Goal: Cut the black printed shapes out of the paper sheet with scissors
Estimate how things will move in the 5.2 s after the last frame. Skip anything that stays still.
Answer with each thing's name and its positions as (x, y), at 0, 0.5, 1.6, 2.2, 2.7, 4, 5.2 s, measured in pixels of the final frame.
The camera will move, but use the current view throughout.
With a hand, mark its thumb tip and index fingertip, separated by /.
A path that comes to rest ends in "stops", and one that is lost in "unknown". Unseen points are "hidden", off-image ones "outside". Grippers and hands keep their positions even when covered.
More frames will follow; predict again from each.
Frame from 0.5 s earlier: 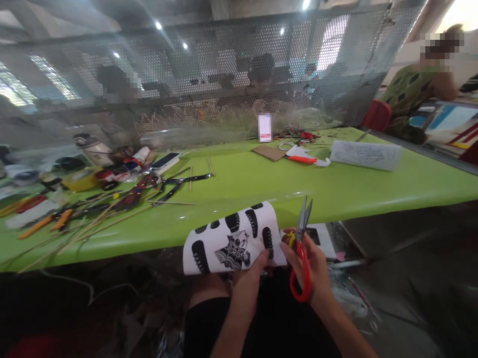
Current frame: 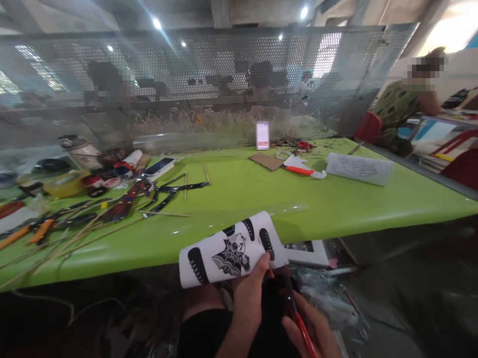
white paper sheet with black printed shapes: (232, 249) (230, 245) (233, 242) (233, 246) (233, 247) (237, 238) (248, 231)
scissors with red and yellow handles: (295, 313) (289, 299) (285, 288) (289, 297) (291, 300) (301, 309) (296, 313)
left hand: (268, 253)/(267, 266) (267, 250)/(265, 256) (269, 252)/(266, 265) (271, 261)/(268, 271) (272, 266)/(268, 278) (248, 280)/(250, 261) (251, 262)/(243, 266)
right hand: (282, 315)/(276, 289) (273, 295)/(270, 284) (270, 283)/(271, 290) (272, 288)/(273, 295) (276, 290)/(274, 297) (286, 308)/(285, 315) (281, 313)/(278, 317)

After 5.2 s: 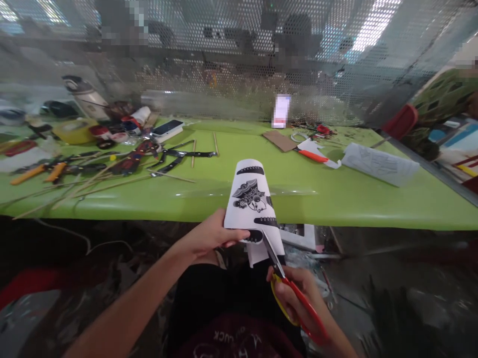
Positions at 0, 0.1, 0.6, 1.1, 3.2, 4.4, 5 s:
white paper sheet with black printed shapes: (255, 206) (254, 206) (257, 203) (261, 201) (285, 158) stops
scissors with red and yellow handles: (286, 282) (284, 283) (280, 281) (278, 279) (331, 140) (272, 260) (270, 255)
small black paper cutout with white border: hidden hidden hidden hidden (209, 187) (238, 209) (244, 218)
left hand: (253, 234)/(245, 236) (251, 233)/(241, 236) (243, 235)/(236, 236) (239, 231)/(236, 230) (214, 186)/(211, 189) (250, 205)/(240, 207) (255, 215)/(246, 217)
right hand: (274, 280)/(269, 282) (271, 281)/(267, 284) (265, 281)/(264, 283) (263, 278)/(264, 280) (322, 128)/(319, 126) (258, 264)/(258, 239) (254, 255)/(252, 236)

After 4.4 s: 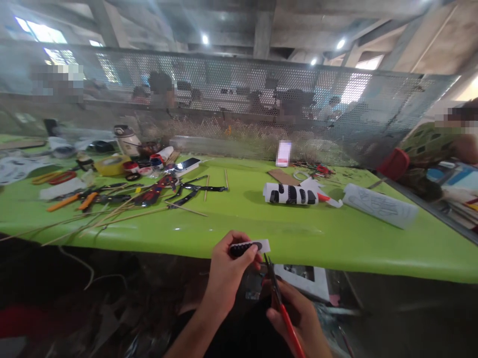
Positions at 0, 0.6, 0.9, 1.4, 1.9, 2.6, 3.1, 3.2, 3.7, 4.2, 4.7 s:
scissors with red and yellow handles: (281, 306) (279, 301) (280, 301) (282, 306) (358, 308) (306, 251) (356, 247) (370, 246) (339, 234) (351, 233) (353, 229)
small black paper cutout with white border: (249, 248) (254, 257) (254, 258) (254, 259) (253, 259) (179, 222) (267, 232) (288, 235) (305, 231) (306, 227) (302, 229)
left hand: (260, 244)/(250, 245) (264, 255)/(256, 256) (266, 254)/(258, 256) (266, 255)/(259, 257) (265, 256)/(259, 258) (186, 222)/(183, 219) (265, 231)/(267, 230) (287, 232)/(289, 232) (307, 229)/(305, 229) (290, 239)/(296, 230) (281, 239)/(291, 233)
right hand: (266, 311)/(265, 281) (263, 299)/(260, 277) (264, 299)/(260, 279) (266, 300)/(261, 283) (340, 292)/(341, 285) (302, 252)/(302, 239) (348, 250)/(349, 235) (360, 248)/(363, 235) (339, 236)/(337, 226) (354, 233)/(346, 225) (306, 230)/(299, 229)

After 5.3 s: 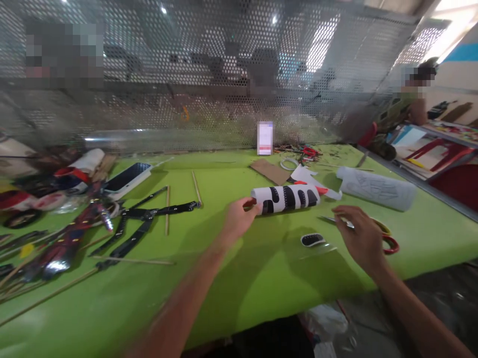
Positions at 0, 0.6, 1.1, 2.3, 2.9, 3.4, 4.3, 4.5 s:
white paper sheet with black printed shapes: (285, 199) (285, 171) (281, 183) (241, 306) outside outside outside outside
left hand: (261, 204)/(260, 201) (259, 188)/(238, 146) (207, 231)/(201, 201) (173, 324)/(189, 276) unknown
right hand: (334, 215)/(333, 213) (331, 176)/(331, 141) (337, 165)/(366, 121) (278, 255)/(269, 239) outside outside outside (324, 356)/outside

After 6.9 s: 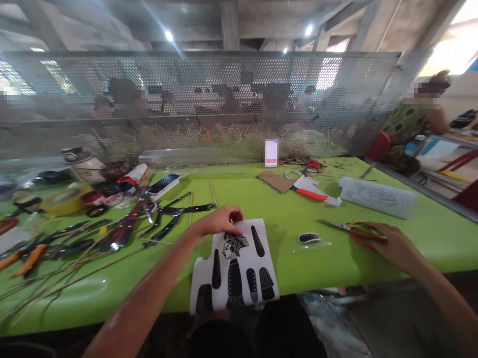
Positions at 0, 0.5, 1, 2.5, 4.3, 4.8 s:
white paper sheet with black printed shapes: (235, 271) (232, 266) (229, 264) (206, 332) (233, 265) (230, 269)
scissors with red and yellow handles: (355, 230) (378, 229) (284, 232) (293, 249) hidden hidden
left hand: (244, 235)/(241, 226) (235, 227)/(236, 225) (243, 227)/(241, 224) (220, 282)/(226, 285) (244, 277)/(242, 280) (242, 277)/(243, 287)
right hand: (372, 235)/(364, 227) (376, 219)/(366, 216) (270, 242)/(281, 214) (283, 262)/(274, 234) unknown

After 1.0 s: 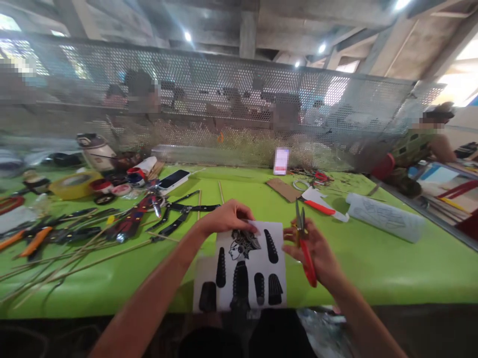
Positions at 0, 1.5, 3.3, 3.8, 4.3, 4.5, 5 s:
white paper sheet with black printed shapes: (243, 271) (228, 339) (242, 272) (241, 275) (242, 275) stops
scissors with red and yellow handles: (304, 244) (316, 264) hidden hidden outside (290, 354) (288, 351)
left hand: (258, 233)/(255, 230) (240, 288)/(246, 293) (254, 285)/(250, 288) (253, 285)/(252, 295) (255, 290)/(257, 312) (256, 290)/(256, 309) (260, 291)/(258, 319)
right hand: (287, 252)/(296, 225) (301, 275)/(291, 245) unknown

